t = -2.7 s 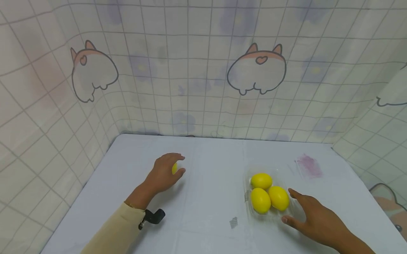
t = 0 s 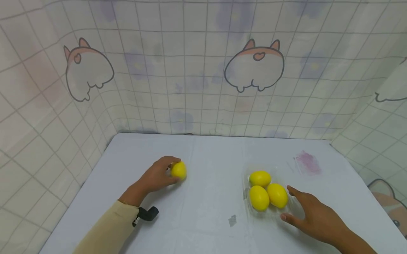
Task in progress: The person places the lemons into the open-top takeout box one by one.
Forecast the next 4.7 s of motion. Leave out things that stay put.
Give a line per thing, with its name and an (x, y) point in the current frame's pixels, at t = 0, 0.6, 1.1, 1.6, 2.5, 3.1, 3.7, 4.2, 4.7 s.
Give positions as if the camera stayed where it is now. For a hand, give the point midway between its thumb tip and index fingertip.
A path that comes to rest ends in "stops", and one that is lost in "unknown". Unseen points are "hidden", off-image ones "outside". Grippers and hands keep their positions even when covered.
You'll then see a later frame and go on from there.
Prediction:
yellow lemon: (178, 171) (190, 170) (201, 170) (212, 170) (233, 169) (242, 169) (248, 170) (252, 173) (255, 174)
left hand: (180, 168) (191, 168) (202, 168) (212, 168) (233, 168) (242, 168) (247, 168) (252, 170) (254, 171)

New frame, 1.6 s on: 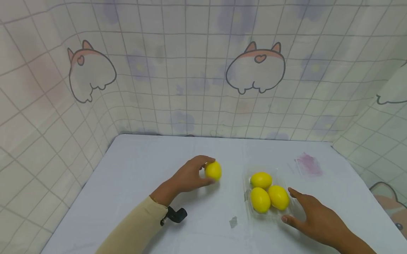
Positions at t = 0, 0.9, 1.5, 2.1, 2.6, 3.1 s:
yellow lemon: (213, 171) (234, 171) (244, 171) (249, 172) (253, 175) (256, 176)
left hand: (213, 169) (234, 169) (244, 170) (249, 170) (253, 172) (255, 172)

